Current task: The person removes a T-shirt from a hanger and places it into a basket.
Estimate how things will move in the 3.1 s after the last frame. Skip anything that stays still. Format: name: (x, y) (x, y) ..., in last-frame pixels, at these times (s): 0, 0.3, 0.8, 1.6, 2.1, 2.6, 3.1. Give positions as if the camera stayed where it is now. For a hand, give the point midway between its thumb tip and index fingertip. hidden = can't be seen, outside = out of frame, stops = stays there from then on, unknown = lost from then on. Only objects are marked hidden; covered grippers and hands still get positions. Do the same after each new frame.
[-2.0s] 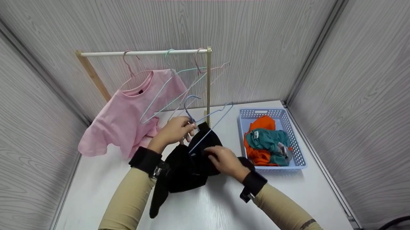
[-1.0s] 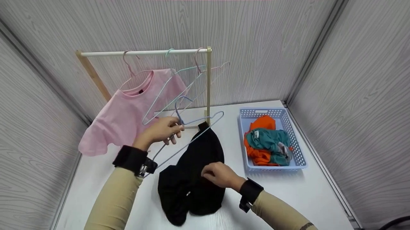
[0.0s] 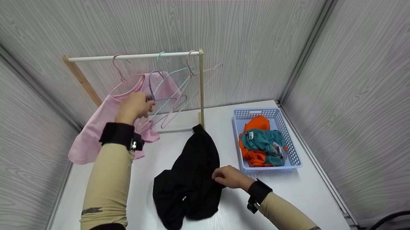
black T-shirt: (188, 179) (188, 179) (188, 179) (193, 177) (196, 174) (203, 180) hidden
blue wire hanger: (156, 106) (166, 87) (175, 87) stops
left hand: (152, 102) (162, 82) (171, 83) (154, 133) (162, 155) (161, 156) unknown
right hand: (212, 176) (214, 176) (213, 178) (212, 180) (201, 168) (210, 171) unknown

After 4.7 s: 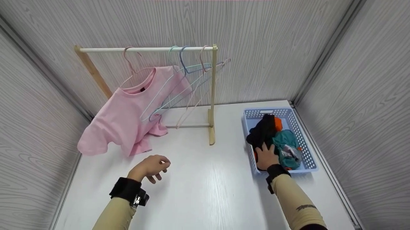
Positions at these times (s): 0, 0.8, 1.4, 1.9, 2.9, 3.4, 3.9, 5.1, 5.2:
black T-shirt: (263, 135) (262, 139) (270, 156) stops
pink T-shirt: (129, 111) (129, 111) (129, 111) (132, 112) (137, 106) (126, 119) (109, 149) (187, 156) (188, 158)
pink wire hanger: (136, 79) (136, 79) (136, 79) (136, 79) (135, 71) (121, 84) (116, 126) (200, 136) (201, 136)
left hand: (168, 162) (168, 161) (154, 140) (113, 103) (113, 87) (93, 98) (79, 131) (167, 137) (171, 137)
right hand: (255, 150) (254, 147) (240, 146) (228, 159) (228, 164) (227, 166) (230, 168) (231, 137) (232, 138)

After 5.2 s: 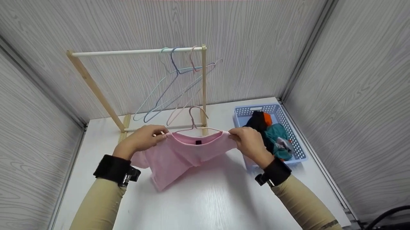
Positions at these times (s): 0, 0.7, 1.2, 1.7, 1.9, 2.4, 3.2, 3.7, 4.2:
pink T-shirt: (184, 155) (187, 159) (190, 156) (190, 156) (189, 156) (188, 156) (182, 165) (185, 176) (185, 172)
pink wire hanger: (195, 133) (185, 138) (179, 141) (176, 141) (174, 140) (169, 140) (195, 131) (203, 128) (163, 143)
left hand: (166, 134) (180, 135) (173, 138) (170, 138) (168, 137) (164, 139) (189, 129) (197, 124) (159, 138)
right hand: (225, 132) (226, 133) (239, 135) (236, 135) (230, 135) (234, 134) (193, 153) (184, 172) (214, 164)

